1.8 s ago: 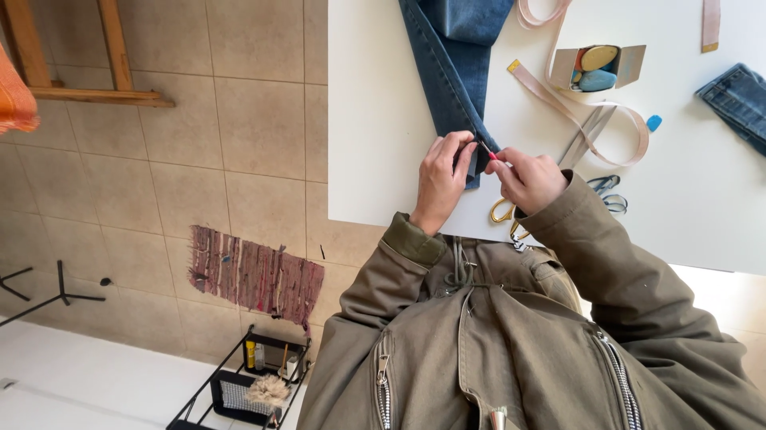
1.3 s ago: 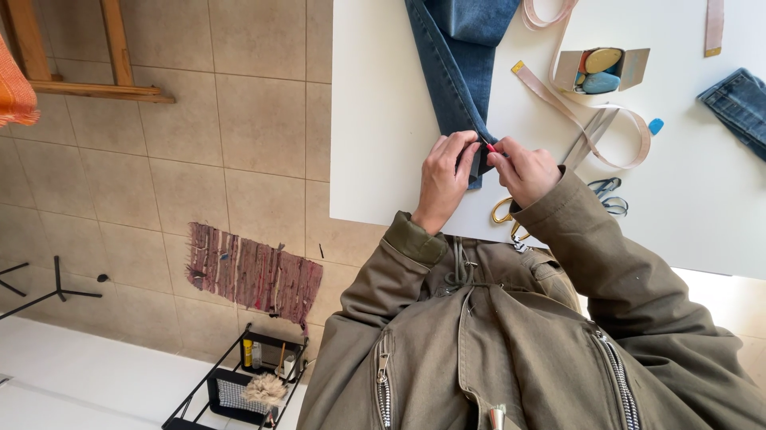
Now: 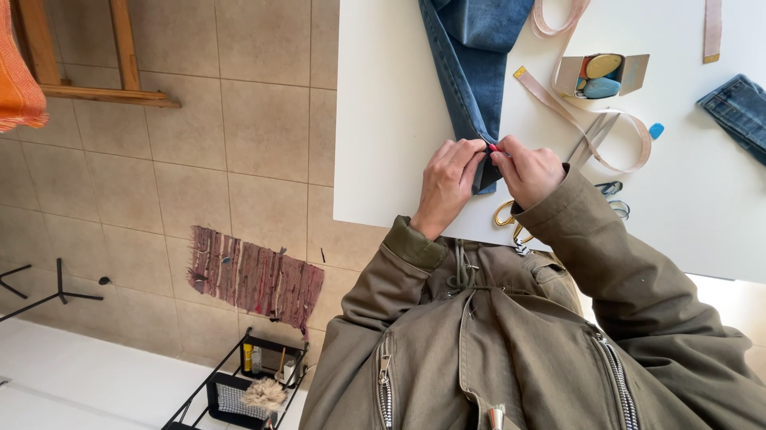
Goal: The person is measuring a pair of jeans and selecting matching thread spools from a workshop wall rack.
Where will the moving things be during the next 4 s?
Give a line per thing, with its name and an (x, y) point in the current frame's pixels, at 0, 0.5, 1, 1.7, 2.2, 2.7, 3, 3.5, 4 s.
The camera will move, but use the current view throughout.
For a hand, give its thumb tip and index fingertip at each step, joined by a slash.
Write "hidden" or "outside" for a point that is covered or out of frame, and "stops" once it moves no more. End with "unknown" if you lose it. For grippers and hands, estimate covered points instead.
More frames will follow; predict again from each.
red-handled seam ripper: (493, 148) (500, 123) (502, 128) (495, 171) (496, 156) (498, 148) (522, 123) (512, 121) (503, 122)
left hand: (482, 154)/(483, 146) (475, 156)/(473, 150) (460, 147)/(457, 145) (471, 151)/(467, 150) (480, 152)/(480, 133) (489, 146)/(494, 139) (484, 151)/(489, 141) (450, 148)/(446, 131) (467, 143)/(465, 138)
right hand: (494, 156)/(499, 154) (493, 147)/(496, 129) (495, 138)/(498, 132) (496, 180)/(492, 190) (500, 163)/(495, 174) (506, 153)/(500, 173) (512, 144)/(515, 132) (504, 130)/(509, 126) (496, 134)/(498, 130)

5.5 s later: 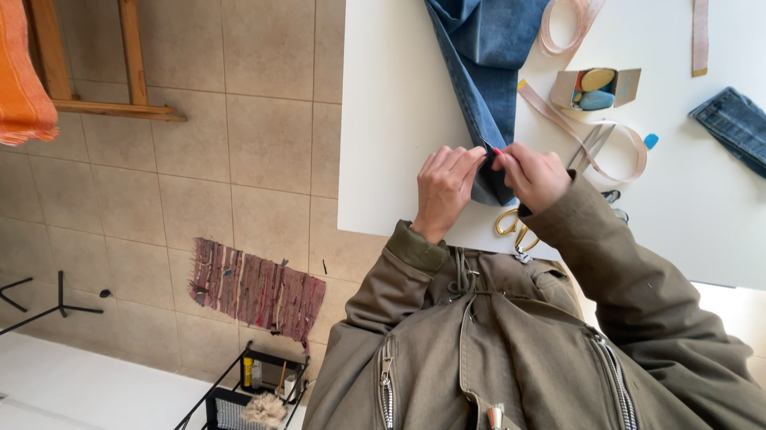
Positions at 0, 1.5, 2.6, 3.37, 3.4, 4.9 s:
right hand: (503, 157)/(500, 167) (502, 170)/(508, 168) (505, 167)/(513, 169) (499, 160)/(507, 159) (501, 162)/(508, 159) (493, 171)/(497, 171)

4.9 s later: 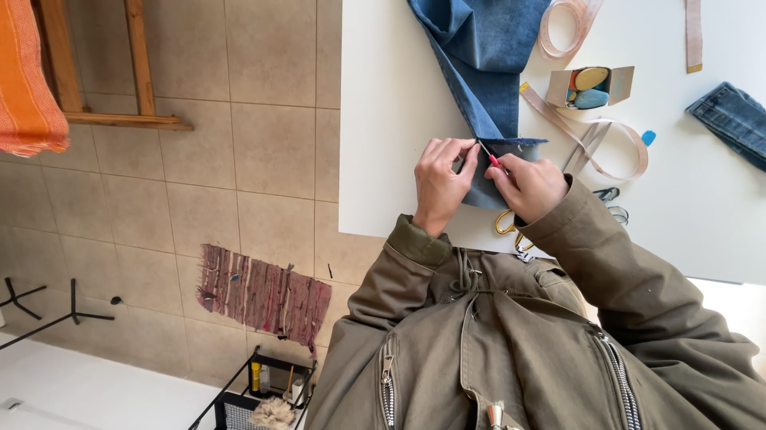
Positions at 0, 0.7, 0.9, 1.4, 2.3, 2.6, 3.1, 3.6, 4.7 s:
red-handled seam ripper: (494, 161) (492, 156) (489, 149) (489, 148) (510, 126) (495, 155) (494, 149) (484, 140) (487, 142)
right hand: (491, 171)/(495, 171) (499, 156)/(499, 172) (497, 149)/(497, 169) (497, 145)/(498, 167) (502, 133)/(500, 127) (490, 164)/(496, 162) (495, 154)/(497, 162) (485, 147)/(489, 149) (487, 148)/(494, 149)

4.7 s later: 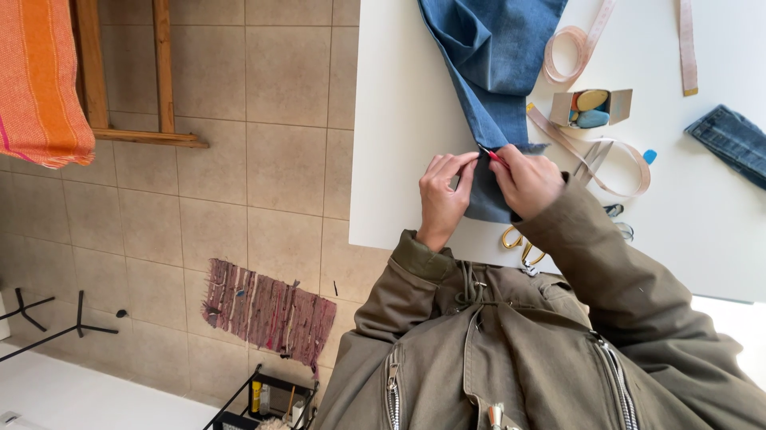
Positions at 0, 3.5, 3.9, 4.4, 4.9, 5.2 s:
left hand: (473, 161)/(475, 153) (372, 415)/(373, 401) outside outside outside outside

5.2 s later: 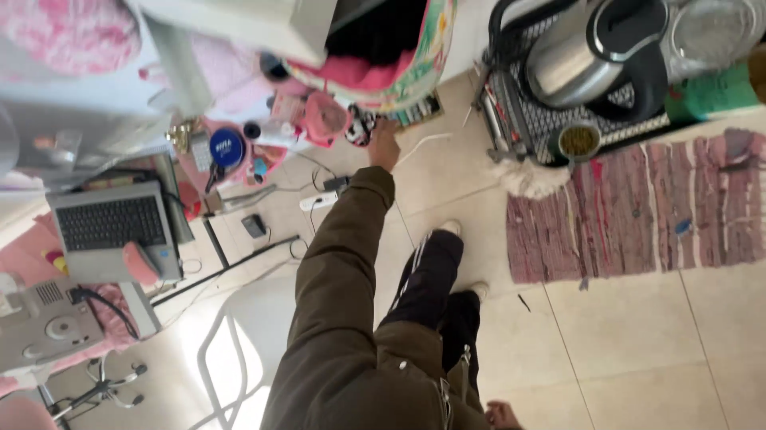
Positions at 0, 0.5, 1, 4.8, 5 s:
left hand: (391, 135)/(397, 120) (386, 116)/(388, 107) (387, 91)/(386, 79) outside outside
right hand: (492, 401)/(488, 398) (492, 393)/(485, 391) (496, 385)/(489, 382) outside outside

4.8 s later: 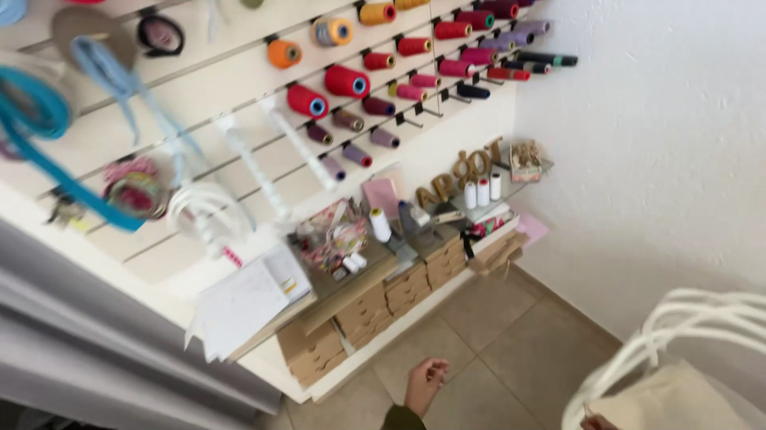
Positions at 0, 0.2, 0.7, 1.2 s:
left hand: (446, 365)/(450, 363) (444, 330)/(447, 328) (461, 252)/(466, 253) (462, 213)/(464, 209)
right hand: (570, 399)/(570, 396) (552, 305)/(552, 298) (495, 64)/(501, 41) outside

